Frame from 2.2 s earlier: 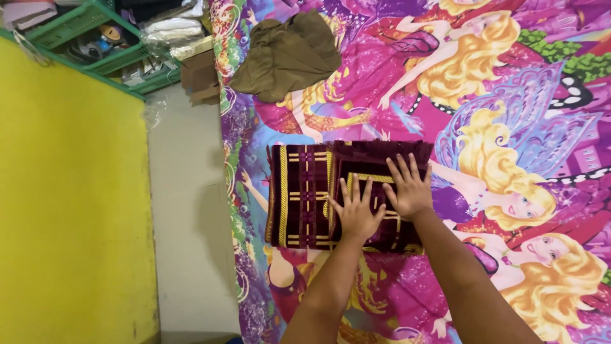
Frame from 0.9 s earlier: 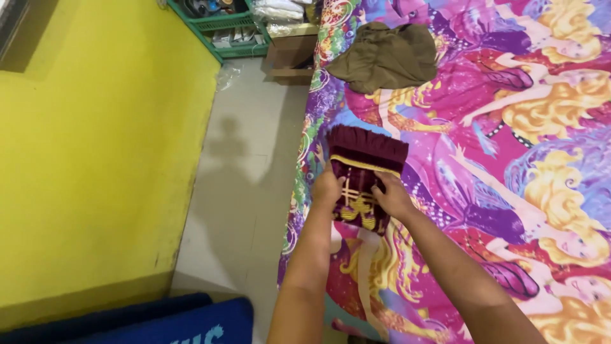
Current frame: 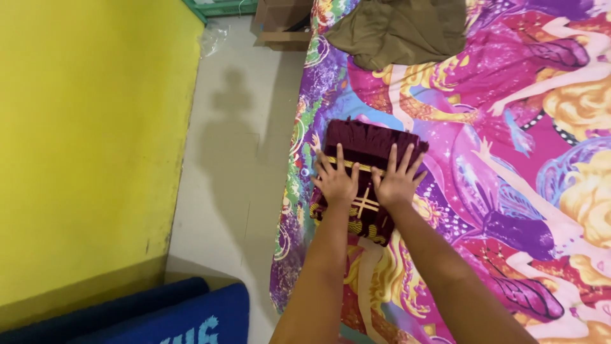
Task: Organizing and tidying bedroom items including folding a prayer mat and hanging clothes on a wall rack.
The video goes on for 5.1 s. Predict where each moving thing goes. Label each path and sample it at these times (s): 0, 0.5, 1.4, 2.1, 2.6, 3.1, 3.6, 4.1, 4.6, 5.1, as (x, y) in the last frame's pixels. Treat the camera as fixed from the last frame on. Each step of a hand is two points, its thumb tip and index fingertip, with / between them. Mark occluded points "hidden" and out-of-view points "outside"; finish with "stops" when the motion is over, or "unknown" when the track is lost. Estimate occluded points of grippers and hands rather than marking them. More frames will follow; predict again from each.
maroon and gold prayer mat: (368, 180) (370, 176) (590, 255) outside outside outside outside outside outside outside
left hand: (357, 162)/(338, 144) (357, 196)/(336, 175) (565, 325)/(517, 268) unknown
right hand: (372, 167)/(395, 143) (383, 202)/(393, 196) outside unknown

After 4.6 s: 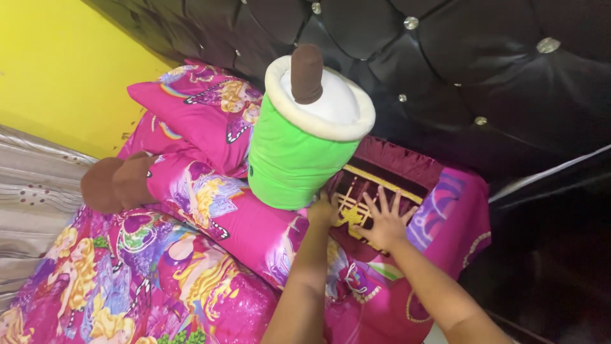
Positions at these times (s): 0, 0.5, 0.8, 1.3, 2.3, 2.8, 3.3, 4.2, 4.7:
maroon and gold prayer mat: (382, 193) (386, 179) (386, 179) (386, 179) hidden hidden hidden hidden hidden
left hand: (337, 193)/(322, 184) (328, 223)/(310, 204) (290, 255)/(260, 236) outside unknown
right hand: (353, 227)/(366, 191) (357, 225)/(360, 194) (329, 227)/(320, 214) outside outside outside outside outside outside

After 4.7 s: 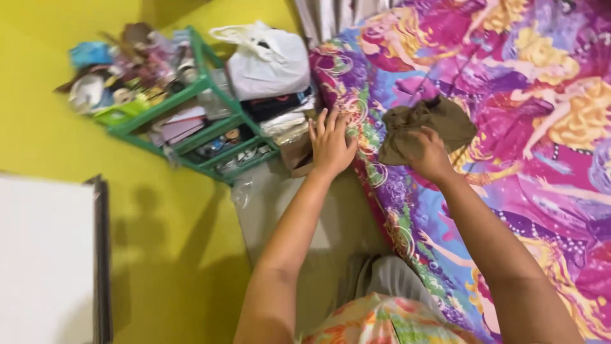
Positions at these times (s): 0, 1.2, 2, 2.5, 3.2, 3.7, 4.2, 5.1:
olive green cloth: (428, 128) (428, 128) (424, 93) (364, 97) (297, 128) (307, 138) (317, 151) (317, 151)
left hand: (355, 139)/(349, 116) (402, 111)/(402, 96) (428, 105)/(418, 58) (366, 103)/(352, 68) (292, 132)/(275, 104) (283, 138)/(266, 118) (286, 130)/(274, 108) (380, 108)/(385, 93)
right hand: (407, 156)/(410, 131) (414, 137)/(419, 112) (439, 86)/(444, 75) (378, 86)/(373, 67) (304, 129)/(303, 117) (308, 137)/(309, 129) (328, 131)/(327, 125) (442, 148)/(446, 144)

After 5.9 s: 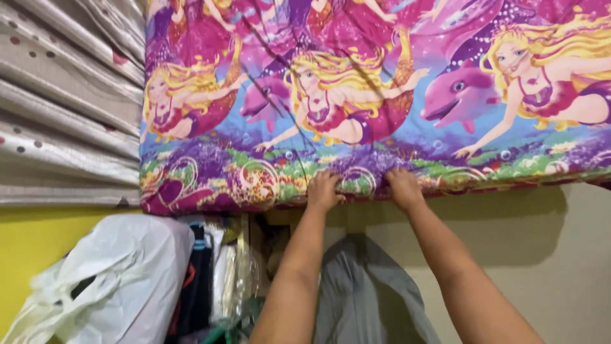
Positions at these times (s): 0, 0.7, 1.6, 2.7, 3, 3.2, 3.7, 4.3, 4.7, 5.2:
pink mermaid-print bed sheet: (382, 86) (369, 81) (322, 94) (285, 87) (250, 72) (236, 73) (230, 86) (239, 83) (268, 52) (376, 24)
left hand: (344, 195)/(341, 178) (347, 175)/(340, 178) (238, 195)/(240, 194) (197, 190)/(194, 181) (160, 197)/(159, 196) (151, 194)/(140, 191) (158, 188)/(159, 193) (153, 190)/(147, 194) (157, 174)/(159, 182) (223, 64)/(180, 40)
right hand: (388, 190)/(388, 180) (386, 171)/(386, 171) (287, 198)/(287, 193) (249, 189)/(251, 184) (207, 197)/(207, 192) (198, 196)/(193, 187) (192, 184)/(186, 175) (192, 194)/(178, 193) (250, 157)/(237, 140) (430, 81)/(428, 33)

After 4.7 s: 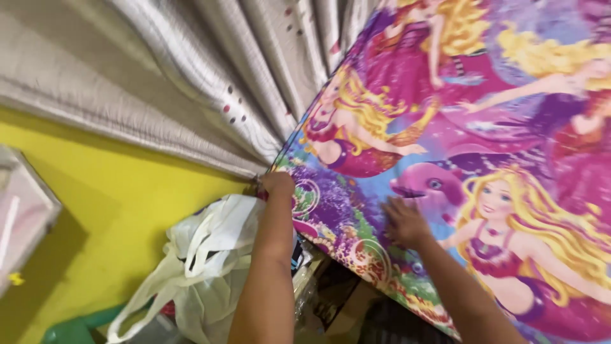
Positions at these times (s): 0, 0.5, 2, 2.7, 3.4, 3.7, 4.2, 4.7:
pink mermaid-print bed sheet: (477, 139) outside outside outside outside outside outside outside
left hand: (284, 182)/(279, 188) (481, 176)/(457, 129) unknown
right hand: (384, 228)/(381, 202) outside unknown

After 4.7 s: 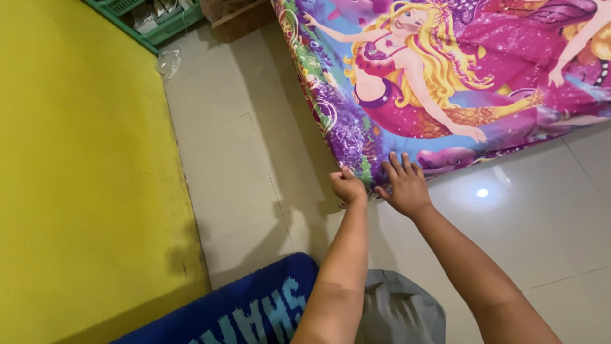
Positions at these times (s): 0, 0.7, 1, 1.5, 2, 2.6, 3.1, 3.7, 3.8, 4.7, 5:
pink mermaid-print bed sheet: (449, 72) (463, 58) (465, 57) (483, 25) outside outside outside outside outside outside outside
left hand: (343, 167)/(343, 175) (344, 168)/(343, 176) (341, 178)/(341, 186) (425, 155)/(419, 132) (430, 140)/(431, 130) outside unknown
right hand: (377, 190)/(386, 162) (382, 191)/(382, 183) (387, 194)/(387, 193) (465, 142)/(458, 126) (478, 127)/(467, 123) outside unknown

